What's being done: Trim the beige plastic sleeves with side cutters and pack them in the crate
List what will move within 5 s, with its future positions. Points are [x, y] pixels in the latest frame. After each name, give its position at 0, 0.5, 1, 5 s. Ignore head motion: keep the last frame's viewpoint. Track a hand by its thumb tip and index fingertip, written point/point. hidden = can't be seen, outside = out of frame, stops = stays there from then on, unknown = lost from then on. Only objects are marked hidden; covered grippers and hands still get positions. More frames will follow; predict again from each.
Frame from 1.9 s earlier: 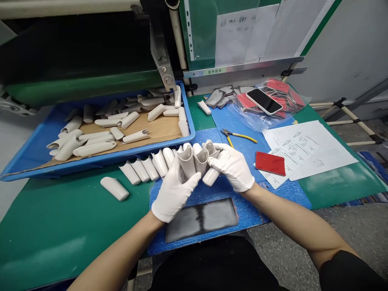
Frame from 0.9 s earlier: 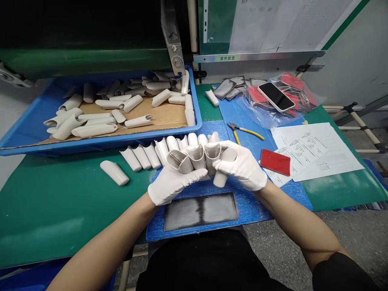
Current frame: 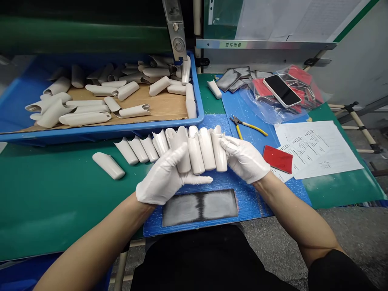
left hand: [192, 142]/[199, 133] [190, 142]/[191, 125] [194, 146]/[195, 128] unknown

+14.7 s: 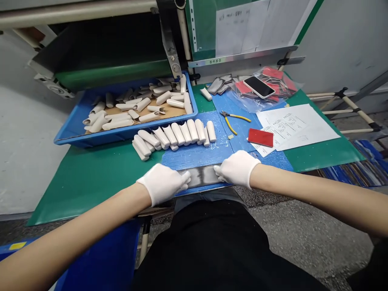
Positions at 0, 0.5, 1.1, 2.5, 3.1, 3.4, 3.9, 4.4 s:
beige plastic sleeve: [219, 171] [215, 172] [224, 165] [218, 172] [222, 171] [220, 173] [219, 172] [216, 172]
beige plastic sleeve: [183, 179] [186, 177] [172, 174] [182, 178] [177, 179] [182, 178] [184, 180] [187, 178]
left hand: [190, 181]/[188, 175] [191, 181]/[189, 175] [173, 177]/[165, 176] [187, 180]/[185, 176] [176, 183]/[168, 182] [178, 185]/[177, 176] [186, 185]/[186, 174] [187, 184]/[187, 173]
right hand: [215, 172]/[216, 171] [212, 175]/[214, 172] [226, 167]/[231, 161] [213, 178]/[213, 171] [223, 173]/[234, 166] [220, 181]/[220, 166] [212, 180]/[212, 164] [212, 181]/[211, 165]

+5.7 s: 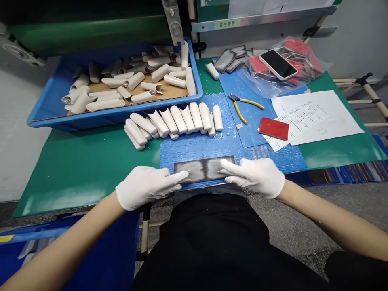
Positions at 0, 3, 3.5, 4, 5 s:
beige plastic sleeve: [227, 170] [46, 286] outside hidden hidden
beige plastic sleeve: [178, 177] outside outside hidden hidden
beige plastic sleeve: [218, 118] [218, 118] [218, 118] [218, 118] [218, 160]
beige plastic sleeve: [136, 132] [136, 132] [136, 132] [136, 132] [170, 166]
left hand: [176, 186]/[183, 176] outside/[51, 262] outside [32, 233]/[41, 214] [170, 167]/[167, 168]
right hand: [230, 181]/[224, 164] outside/[52, 260] [100, 241]/[67, 224] [208, 133]/[217, 119] [216, 161]/[219, 158]

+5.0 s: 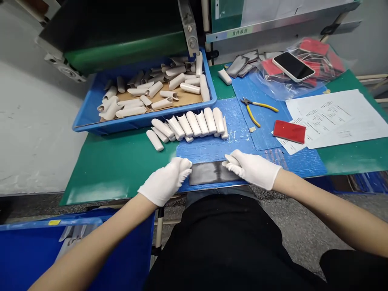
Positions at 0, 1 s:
beige plastic sleeve: [231, 162] [232, 171]
beige plastic sleeve: [185, 167] [200, 174]
left hand: [186, 168]/[182, 168] [205, 180]/[200, 173]
right hand: [230, 163]/[232, 160] [236, 174]/[232, 170]

